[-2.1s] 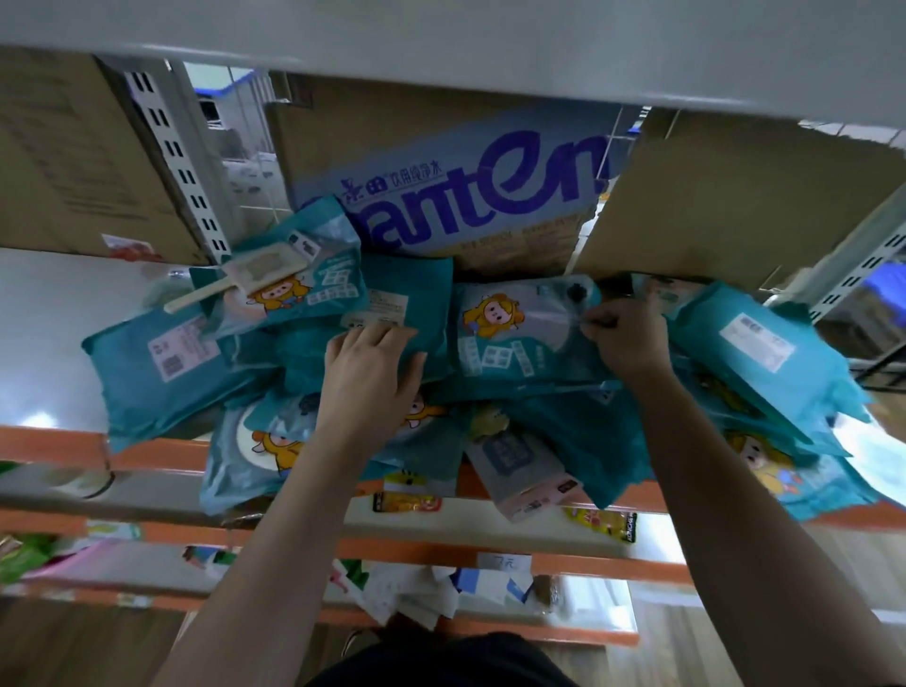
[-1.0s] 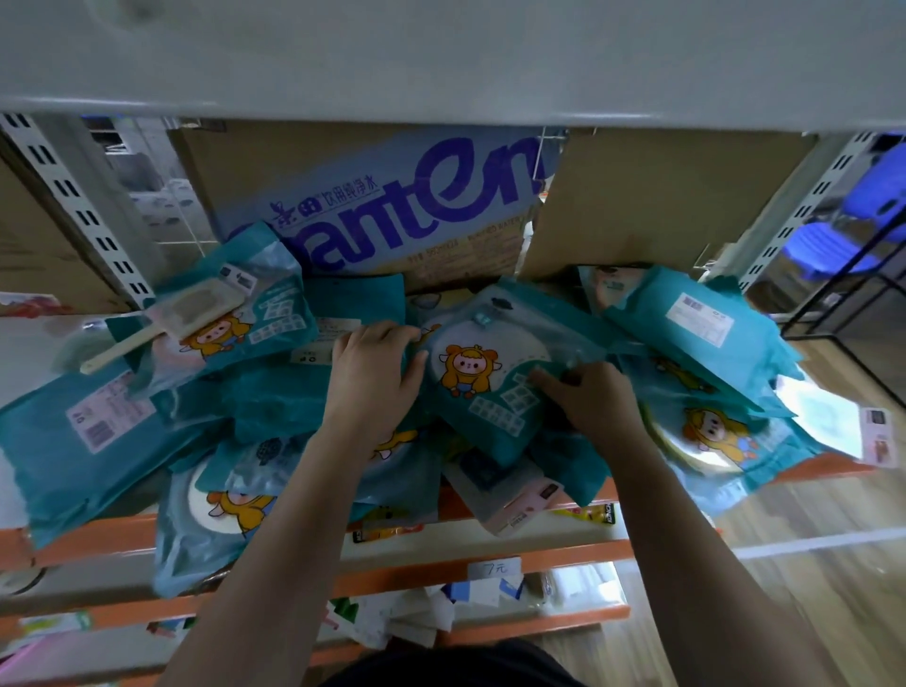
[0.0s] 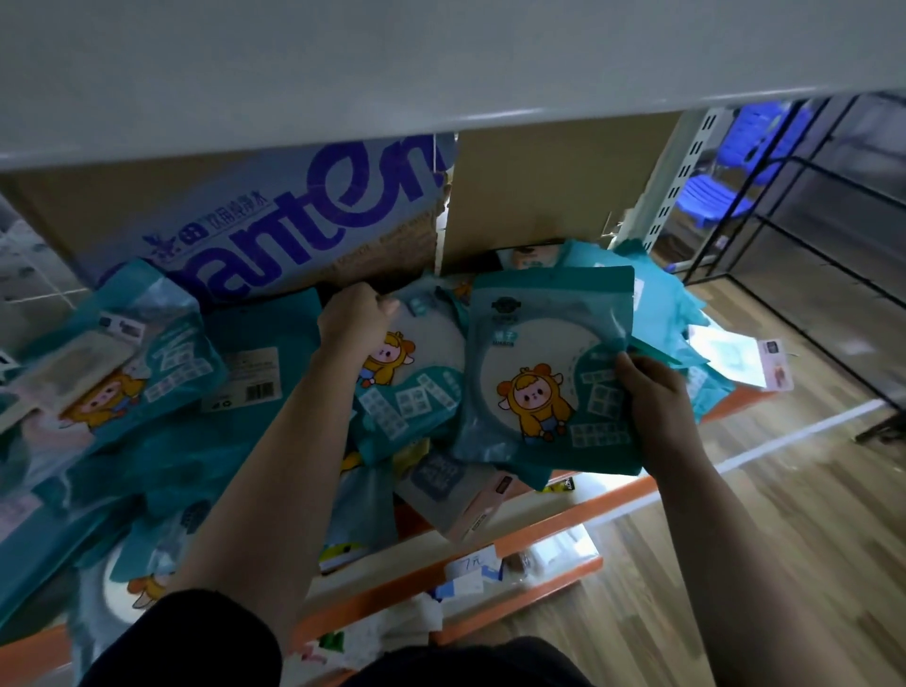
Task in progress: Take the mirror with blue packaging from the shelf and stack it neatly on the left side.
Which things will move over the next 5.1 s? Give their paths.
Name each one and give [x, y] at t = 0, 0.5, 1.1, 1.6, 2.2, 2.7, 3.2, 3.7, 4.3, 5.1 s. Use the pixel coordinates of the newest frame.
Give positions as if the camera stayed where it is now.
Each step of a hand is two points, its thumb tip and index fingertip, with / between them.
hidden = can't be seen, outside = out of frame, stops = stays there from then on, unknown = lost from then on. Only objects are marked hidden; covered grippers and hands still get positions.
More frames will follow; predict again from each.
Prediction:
white mirror in blue packaging: [549, 371] [494, 354] [208, 431] outside outside outside outside outside outside outside
white mirror in blue packaging: [408, 365] [348, 381] [40, 460] outside outside outside outside outside outside outside
left hand: [392, 293]/[375, 308] [328, 319]/[312, 350] outside outside outside outside outside outside outside outside
right hand: [618, 357]/[601, 364] [556, 335]/[540, 345] [325, 369]/[325, 389] [53, 524]/[47, 543] outside outside outside outside outside outside

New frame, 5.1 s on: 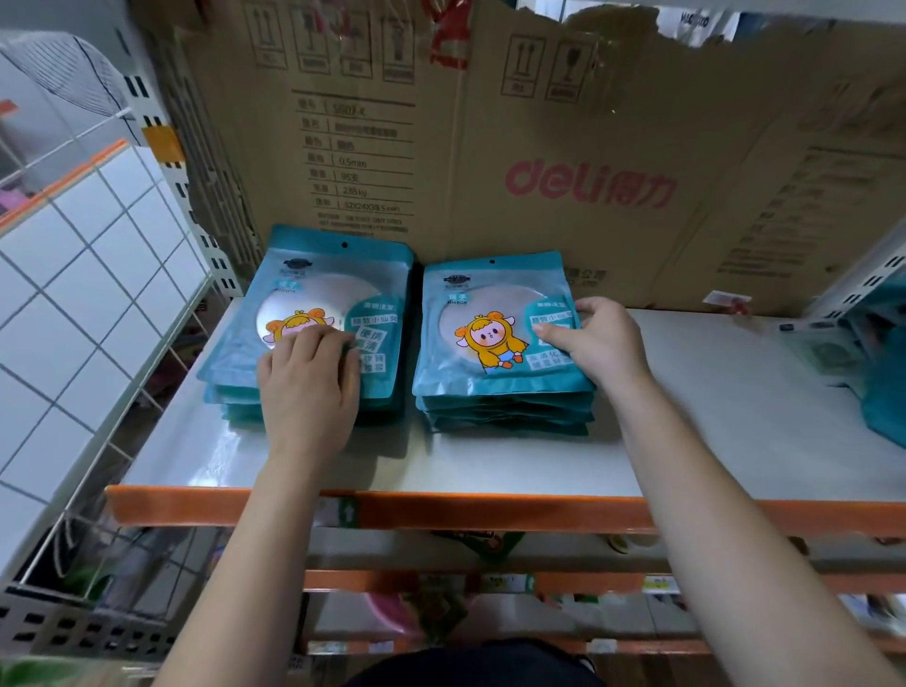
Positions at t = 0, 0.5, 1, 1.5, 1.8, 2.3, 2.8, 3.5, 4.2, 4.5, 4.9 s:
left hand: [349, 349]/[344, 343] [392, 344]/[386, 333] [678, 367]/[667, 355] outside outside outside outside outside outside outside outside
right hand: [533, 322]/[565, 306] [572, 327]/[588, 334] [795, 411]/[792, 399] outside outside outside outside outside outside outside outside

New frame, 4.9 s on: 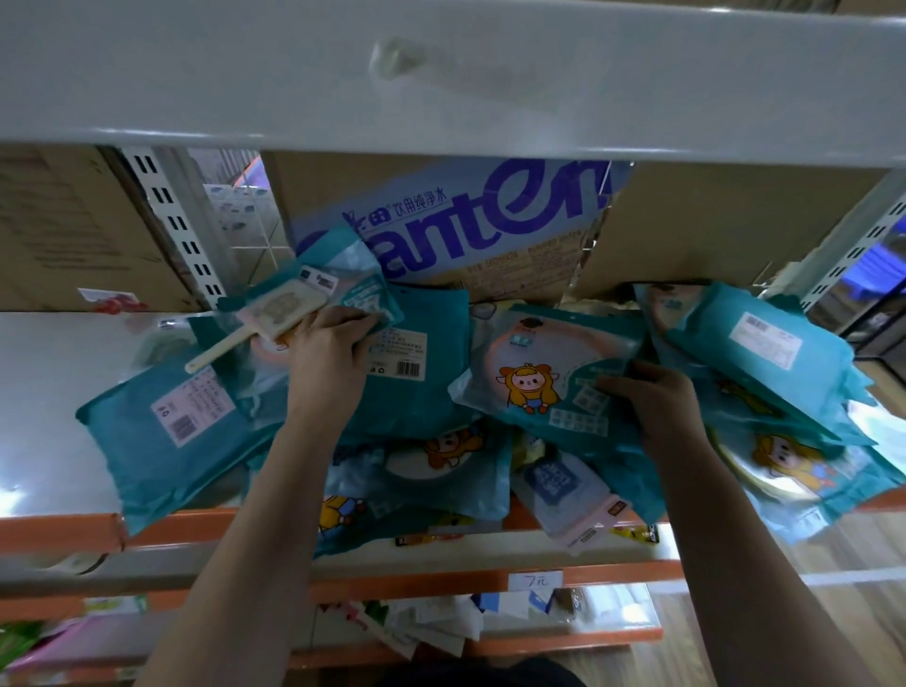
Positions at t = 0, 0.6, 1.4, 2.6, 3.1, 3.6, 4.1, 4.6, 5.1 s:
orange mirror in blue packaging: [548, 373] [572, 376] [601, 363] [304, 405] [55, 413] outside outside outside outside
orange mirror in blue packaging: [311, 314] [412, 335] [423, 344] [18, 418] outside outside outside outside outside
left hand: [363, 336]/[376, 318] [402, 346]/[392, 347] [377, 317]/[378, 320] outside outside outside outside outside outside
right hand: [593, 385]/[600, 375] [618, 367]/[612, 359] [667, 353]/[653, 353] [369, 383]/[357, 397] [128, 389]/[103, 407] outside outside outside outside

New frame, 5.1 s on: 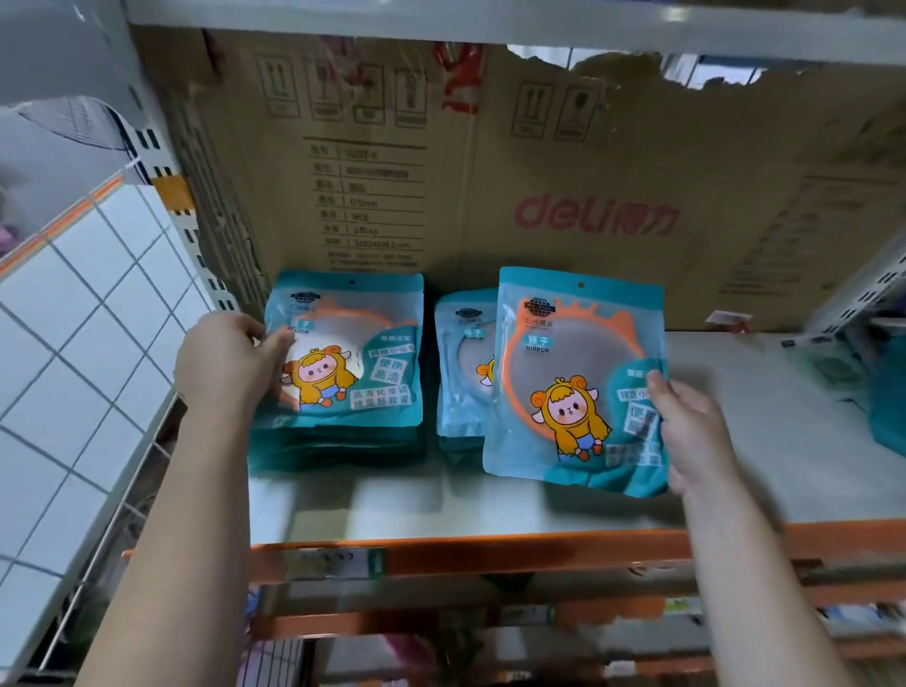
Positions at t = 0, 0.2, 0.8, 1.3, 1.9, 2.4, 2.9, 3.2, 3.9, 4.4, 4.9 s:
orange mirror in blue packaging: [578, 380] [576, 378] [524, 351] [520, 351] [498, 348] stops
orange mirror in blue packaging: [341, 351] [340, 349] [336, 333] stops
left hand: [289, 322]/[264, 335] [284, 329]/[250, 315] [394, 461]/[375, 467] [397, 477]/[384, 481] [512, 497]/[499, 496] [799, 527]/[777, 515] outside outside outside outside outside
right hand: [651, 370]/[631, 380] [651, 364]/[633, 375] [565, 352]/[573, 337] [552, 350]/[579, 347] [665, 395]/[646, 406] outside outside outside outside outside outside

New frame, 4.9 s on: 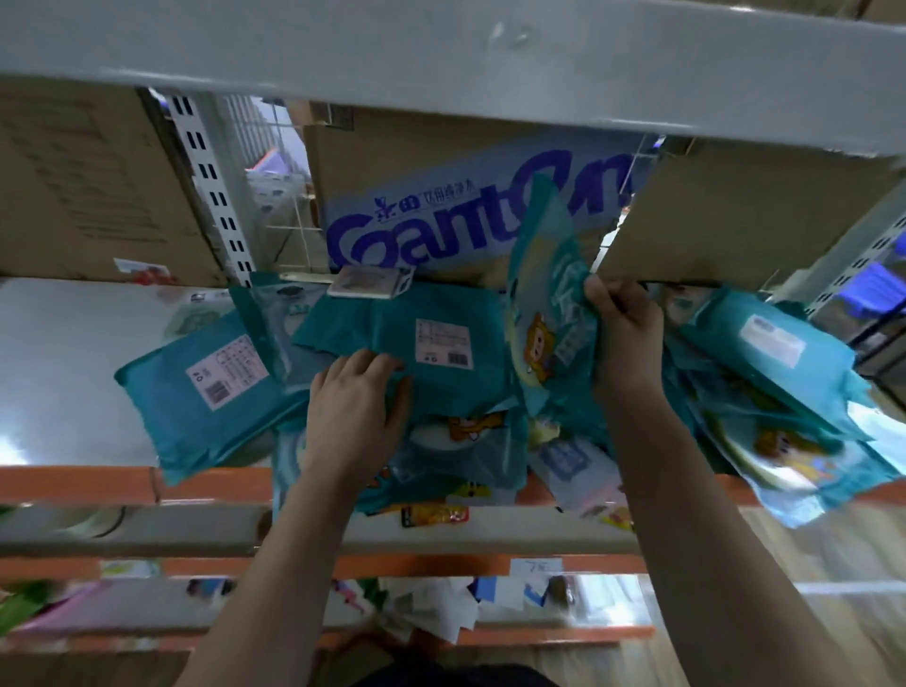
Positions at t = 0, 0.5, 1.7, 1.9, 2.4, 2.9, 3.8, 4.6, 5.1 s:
yellow mirror in blue packaging: [549, 309] [604, 378] [603, 381] [598, 378] [583, 365] [450, 343] [149, 345] [23, 274] outside
orange mirror in blue packaging: [432, 347] [432, 343] [474, 282] [444, 303] [415, 363] [262, 353] outside outside outside
left hand: [405, 380]/[395, 370] [477, 372]/[472, 355] [520, 280]/[506, 306] [444, 276]/[448, 292] [369, 373]/[378, 371] [180, 402]/[191, 390] outside outside outside
right hand: [590, 280]/[586, 304] [663, 355]/[652, 362] [678, 366]/[665, 375] [674, 365]/[661, 370] [658, 345]/[638, 359] [509, 323]/[500, 344] [136, 337]/[119, 348] outside outside

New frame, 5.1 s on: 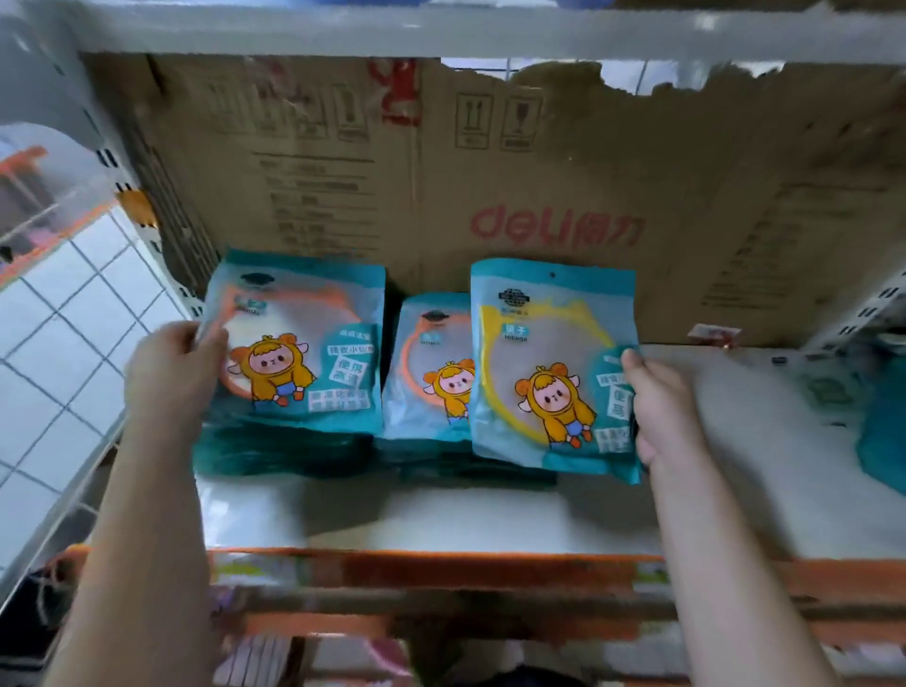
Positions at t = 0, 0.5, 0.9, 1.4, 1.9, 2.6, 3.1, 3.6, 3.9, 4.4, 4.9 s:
yellow mirror in blue packaging: [555, 368] [554, 394] [530, 360] [492, 345] [492, 348] [461, 338] [461, 338] hidden hidden hidden hidden
orange mirror in blue packaging: [294, 344] [292, 357] [285, 357] [271, 360] [271, 360] [271, 360] hidden hidden hidden hidden hidden
left hand: [223, 323]/[228, 334] [228, 340]/[192, 337] [257, 351]/[245, 345] [386, 482]/[377, 486] [389, 489]/[378, 493] [590, 529]/[583, 511] outside outside outside outside outside
right hand: [623, 349]/[607, 362] [612, 373]/[596, 385] [584, 340]/[568, 353] [520, 365]/[524, 356] [513, 368]/[533, 360] [689, 481]/[682, 468] outside outside outside outside outside

